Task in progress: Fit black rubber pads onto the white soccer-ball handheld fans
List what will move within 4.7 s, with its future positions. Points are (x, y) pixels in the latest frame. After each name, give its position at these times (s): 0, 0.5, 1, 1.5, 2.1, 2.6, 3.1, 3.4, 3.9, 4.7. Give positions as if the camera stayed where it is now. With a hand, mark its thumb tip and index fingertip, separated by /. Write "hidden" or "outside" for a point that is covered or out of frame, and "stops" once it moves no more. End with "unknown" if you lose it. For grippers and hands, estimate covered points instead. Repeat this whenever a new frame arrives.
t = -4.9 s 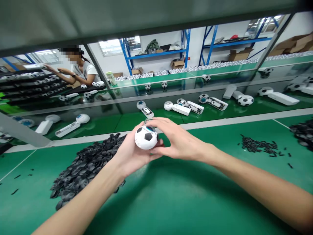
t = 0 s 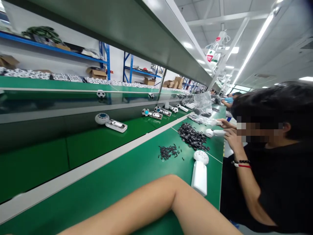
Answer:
white soccer-ball handheld fan: hidden hidden hidden hidden hidden (18, 153) (89, 166) (128, 173) stops

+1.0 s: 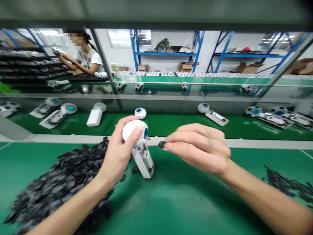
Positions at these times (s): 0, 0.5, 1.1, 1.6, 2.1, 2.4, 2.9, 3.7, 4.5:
white soccer-ball handheld fan: (140, 148) (143, 151) (142, 151) (147, 154) (110, 126) (111, 131) (111, 130) (148, 168) (152, 166)
white soccer-ball handheld fan: (139, 115) (139, 115) (139, 115) (157, 112) (189, 136) (222, 161) stops
black rubber pad: (162, 144) (152, 142) (144, 145) hidden hidden hidden hidden hidden hidden
left hand: (142, 125)/(139, 120) (145, 128)/(146, 126) (155, 138)/(143, 128) (163, 145)/(154, 133) (99, 92)/(96, 95) (104, 98)/(98, 101) (107, 99)/(102, 102) (154, 126)/(151, 137) (155, 128)/(149, 134)
right hand: (169, 142)/(165, 155) (150, 143)/(156, 147) (152, 145)/(147, 151) (153, 127)/(146, 119) unknown

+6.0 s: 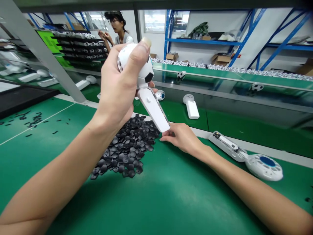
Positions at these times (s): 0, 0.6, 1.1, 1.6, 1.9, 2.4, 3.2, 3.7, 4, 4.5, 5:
white soccer-ball handheld fan: (145, 90) (174, 118) (180, 124) (180, 134) (181, 136) (180, 141) (186, 135) (154, 101) (156, 104) (172, 116) (182, 109)
black rubber pad: hidden (188, 131) (194, 125) (194, 139) (196, 141) (195, 139) (194, 136) (154, 87) (157, 90) hidden hidden
black rubber pad: hidden hidden hidden hidden hidden hidden hidden hidden (154, 154) (180, 137) (207, 104)
left hand: (158, 41)/(141, 56) (188, 103)/(180, 103) (185, 106)/(185, 122) (192, 129)/(191, 135) (197, 136)/(194, 139) (198, 146)/(199, 148) (201, 118)/(196, 131) (143, 69)/(149, 83) (148, 71)/(151, 86) (184, 95)/(174, 112) (195, 115)/(186, 106)
right hand: (162, 139)/(165, 139) (189, 134)/(191, 139) (190, 130)/(196, 133) (191, 148)/(197, 145) (191, 158)/(199, 150) (192, 167)/(197, 142) (179, 139)/(196, 136) (152, 150)/(152, 147) (157, 153)/(158, 156) (184, 139)/(178, 143) (211, 102)/(218, 109)

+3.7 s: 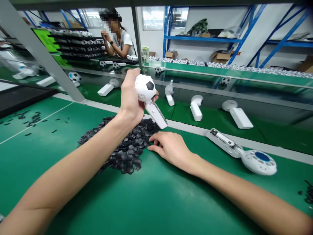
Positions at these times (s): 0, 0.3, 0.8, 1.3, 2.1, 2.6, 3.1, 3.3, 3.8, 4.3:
white soccer-ball handheld fan: (151, 99) (153, 102) (168, 114) (173, 107) (177, 93) (172, 85) (168, 82) (166, 79) (162, 72) (183, 85)
black rubber pad: hidden (151, 151) (175, 134) (200, 101) (187, 115) hidden hidden hidden hidden hidden
black rubber pad: hidden hidden hidden hidden hidden hidden hidden hidden (179, 136) (185, 113)
left hand: (138, 67)/(144, 81) (143, 69)/(147, 84) (179, 93)/(170, 110) (189, 112)/(182, 103) (193, 119)/(189, 108) (184, 102)/(179, 101) (177, 90)/(175, 88) (176, 89)/(174, 85) (171, 85)/(170, 86) (173, 93)/(172, 106)
right hand: (149, 147)/(150, 145) (153, 150)/(154, 153) (179, 135)/(173, 139) (204, 98)/(211, 105) (184, 117)/(188, 121) (194, 112)/(186, 116) (163, 125)/(162, 127) (160, 128)/(161, 128) (189, 136)/(182, 144) (180, 117)/(189, 120)

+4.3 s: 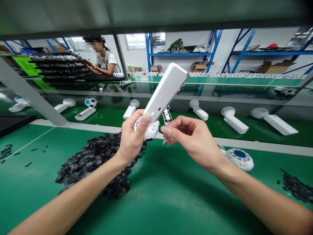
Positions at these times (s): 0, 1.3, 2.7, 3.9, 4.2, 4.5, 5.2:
white soccer-ball handheld fan: (161, 101) (176, 125) (178, 119) stops
white soccer-ball handheld fan: (131, 109) (131, 109) (138, 101) (139, 116) (156, 127) (161, 132) (160, 134)
black rubber pad: hidden hidden hidden (151, 157) (166, 127) (167, 125) (162, 127)
left hand: (147, 113)/(153, 121) (169, 130)/(163, 132) (147, 86)/(143, 93) (151, 94)/(144, 102) (162, 110)/(156, 113) (166, 113)/(161, 115) (172, 126)/(161, 117)
right hand: (155, 134)/(166, 134) (151, 150)/(157, 141) (150, 149)/(146, 147) (156, 156)/(154, 156) (164, 130)/(170, 131) (163, 128)/(171, 129) (165, 130)/(165, 133)

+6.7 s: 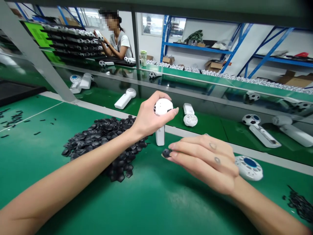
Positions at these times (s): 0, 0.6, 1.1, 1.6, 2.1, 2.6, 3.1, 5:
white soccer-ball handheld fan: (162, 120) (173, 147) (174, 152) (170, 154) (175, 159) (175, 166) (175, 162) hidden
black rubber pad: (167, 153) (174, 127) (174, 132) (175, 133) (177, 134) (179, 136) (179, 136) hidden
left hand: (180, 109)/(170, 104) (186, 108)/(175, 118) (185, 108)/(176, 122) (190, 112)/(180, 124) (192, 103)/(181, 123) (192, 95)/(180, 129) (198, 95)/(179, 126) unknown
right hand: (174, 156)/(169, 159) (176, 129)/(174, 130) (172, 133)/(176, 135) (171, 138)/(188, 134) (169, 130)/(187, 130) (170, 138)/(170, 109) (170, 137)/(169, 110) unknown

